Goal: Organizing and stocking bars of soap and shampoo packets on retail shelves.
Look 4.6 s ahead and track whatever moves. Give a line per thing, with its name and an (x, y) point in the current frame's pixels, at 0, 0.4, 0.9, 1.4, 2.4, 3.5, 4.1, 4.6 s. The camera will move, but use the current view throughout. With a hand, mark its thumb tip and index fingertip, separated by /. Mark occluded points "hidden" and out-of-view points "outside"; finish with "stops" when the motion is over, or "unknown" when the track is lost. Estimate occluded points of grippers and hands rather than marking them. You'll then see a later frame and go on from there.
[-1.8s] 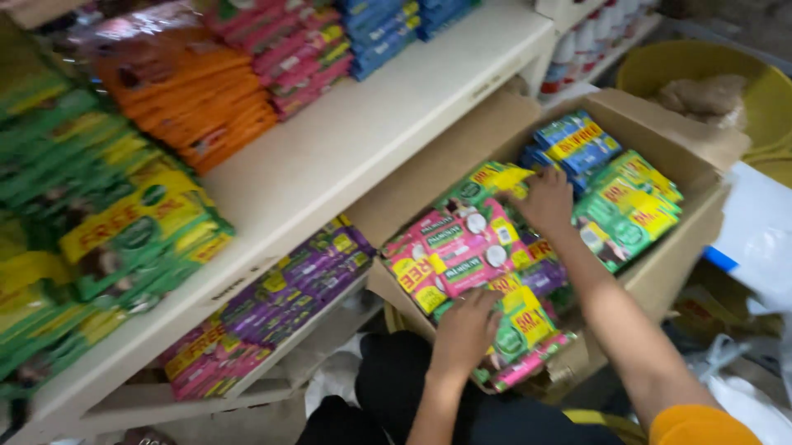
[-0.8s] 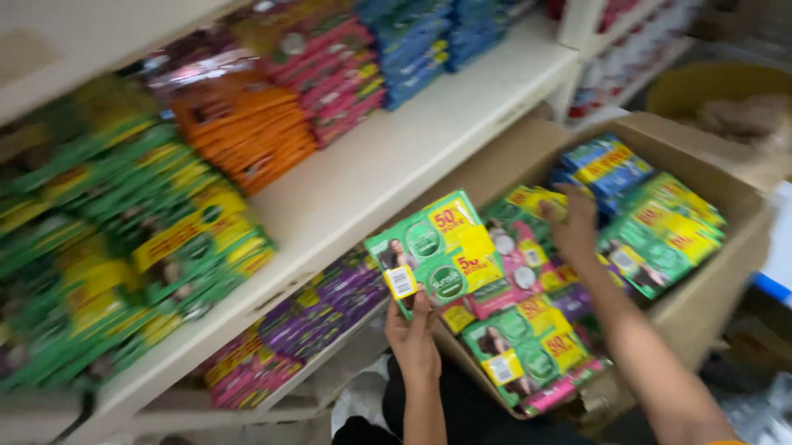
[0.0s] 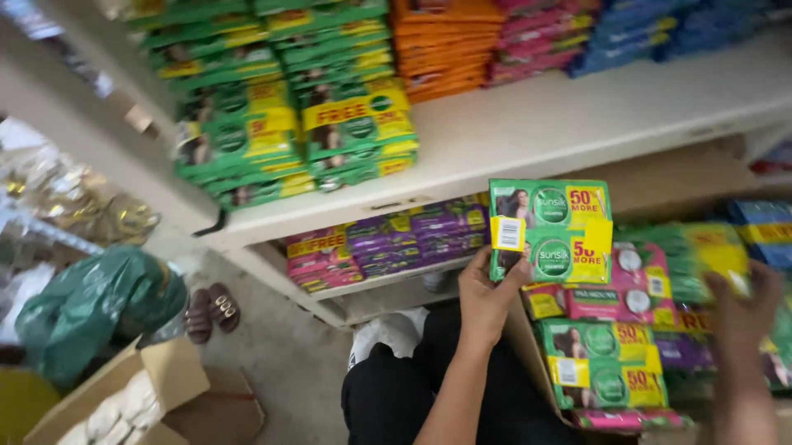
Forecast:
green Sunsilk sachet pack: (551, 231) (464, 222) (295, 239) (274, 249) (221, 134) (211, 140) stops
green Sunsilk sachet pack: (695, 260) (594, 208) (424, 120) (353, 115) (341, 112) stops
green Sunsilk sachet pack: (603, 365) (603, 365) (603, 365) (603, 365) (603, 365) (603, 365) (603, 365) (642, 367)
left hand: (524, 262)/(516, 247) (441, 263)/(432, 246) (296, 287)/(278, 273) (275, 292)/(257, 278) (218, 165)/(159, 151) (322, 188)/(307, 139) (581, 296)/(565, 235) (632, 341)/(640, 300)

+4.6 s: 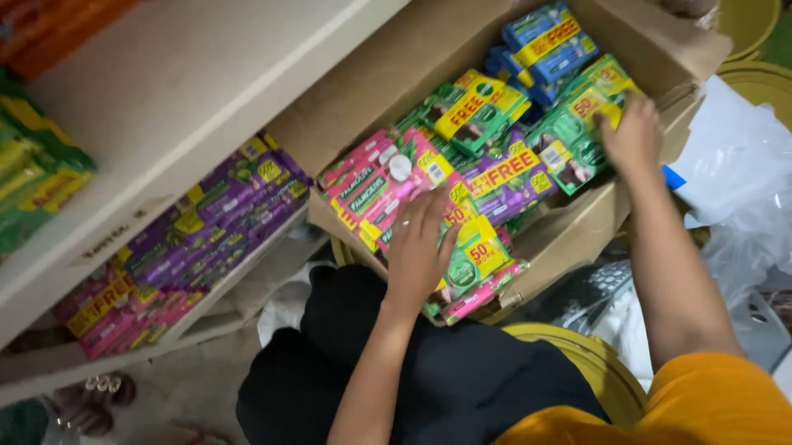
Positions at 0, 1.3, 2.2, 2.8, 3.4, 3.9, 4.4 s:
green Sunsilk sachet pack: (468, 251) (465, 160) (250, 185) outside outside outside outside
green Sunsilk pack with FREE band: (585, 127) (569, 127) (490, 49) (82, 123) outside outside outside
left hand: (456, 227)/(442, 187) (441, 214)/(423, 187) (260, 269)/(220, 228) outside outside outside outside
right hand: (594, 119)/(629, 95) (597, 110)/(617, 91) (561, 43)/(538, 38) (156, 94)/(128, 44) outside (5, 186)/outside outside

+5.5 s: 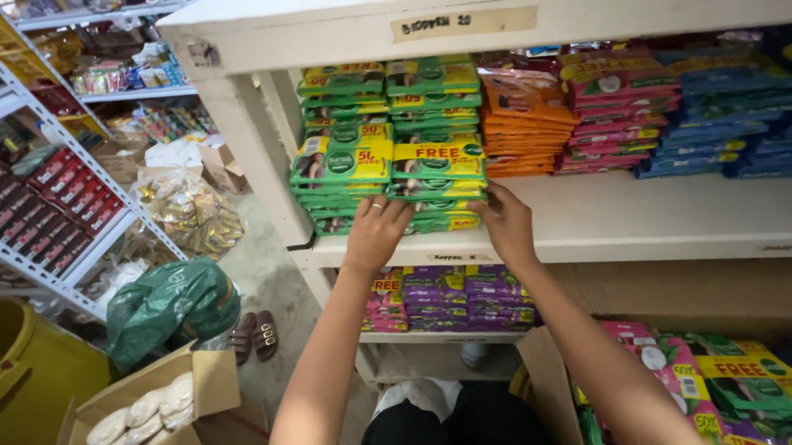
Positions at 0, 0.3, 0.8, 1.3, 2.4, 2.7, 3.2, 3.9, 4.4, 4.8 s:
green Sunsilk pack with FREE band: hidden hidden hidden outside outside outside outside outside outside (737, 434)
left hand: (402, 220)/(408, 209) (411, 218)/(416, 189) (435, 221)/(420, 177) (411, 189)/(423, 165) (461, 269)/(452, 231) (698, 410)/(684, 351) (717, 439)/(711, 415) (716, 436)/(715, 415) outside/(737, 407) (699, 438)/(679, 392)
right hand: (470, 204)/(480, 180) (483, 194)/(508, 166) (514, 223)/(533, 182) (761, 420)/(747, 390) outside outside outside outside outside outside

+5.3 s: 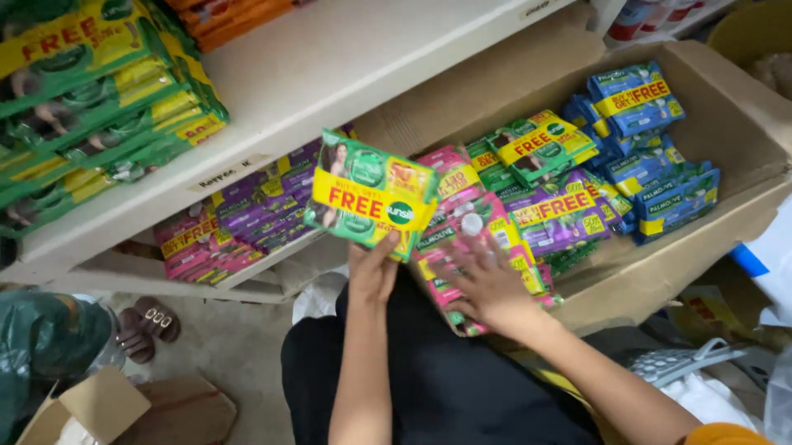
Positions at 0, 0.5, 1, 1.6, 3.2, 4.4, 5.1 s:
green Sunsilk pack with FREE band: (371, 198) (359, 203) (343, 235) (320, 240) outside outside hidden
green Sunsilk pack with FREE band: (542, 146) (542, 146) (530, 144) (510, 145) (89, 37) (82, 72) hidden
pink Palmolive sachet pack: (476, 253) (568, 212) (571, 206) stops
left hand: (398, 237)/(376, 206) (335, 223)/(346, 207) (349, 265)/(327, 239) (316, 270)/(311, 248) outside (4, 107)/outside (342, 161)/(286, 101)
right hand: (449, 311)/(436, 263) (588, 184)/(587, 178) (566, 133)/(582, 133) (533, 139)/(543, 127) (121, 26)/outside (147, 78)/(113, 37) (540, 152)/(537, 126)

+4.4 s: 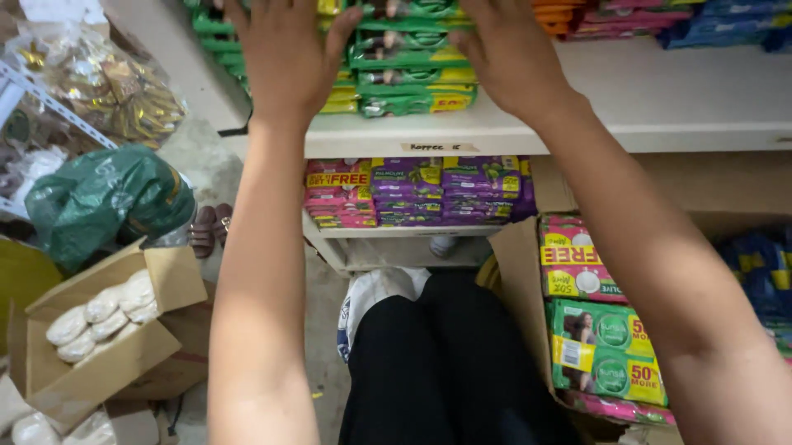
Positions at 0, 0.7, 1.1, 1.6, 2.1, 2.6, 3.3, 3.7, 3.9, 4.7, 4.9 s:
green Sunsilk sachet pack: (606, 352) (606, 352) (606, 352) (620, 329) (627, 297) (587, 268) (605, 264) (584, 246) (550, 224) outside outside
green Sunsilk sachet pack: hidden hidden hidden hidden (638, 348) (638, 348) (627, 340) (619, 331) (646, 317) outside outside
pink Palmolive sachet pack: (711, 335) (711, 335) (711, 335) (711, 335) (711, 335) (735, 358) (762, 362) stops
left hand: (355, 12)/outside (576, 189)/(567, 115) (655, 320)/(671, 290) (637, 318)/(648, 287) (596, 327)/(581, 305) (551, 300)/(546, 284) (566, 297)/(558, 284) (542, 281)/(537, 263) (509, 269)/(505, 248) (235, 28)/(244, 3) outside
right hand: (459, 39)/outside (739, 273)/(751, 248) (727, 344)/(742, 325) (639, 345)/(662, 334) (732, 266)/(733, 257) (734, 309)/(732, 317) (629, 329)/(663, 318) (620, 334)/(629, 326) (668, 325)/(670, 314) outside outside

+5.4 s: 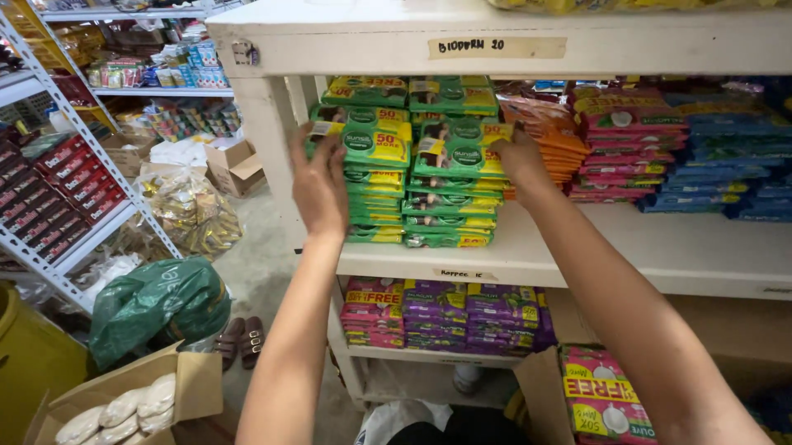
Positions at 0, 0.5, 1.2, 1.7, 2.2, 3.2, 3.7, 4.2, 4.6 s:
left hand: (339, 151)/(335, 135) (354, 175)/(351, 152) (357, 181)/(351, 140) (366, 185)/(360, 147) outside outside outside outside outside
right hand: (492, 144)/(488, 136) (476, 169)/(484, 139) (477, 189)/(475, 152) outside outside outside outside outside outside

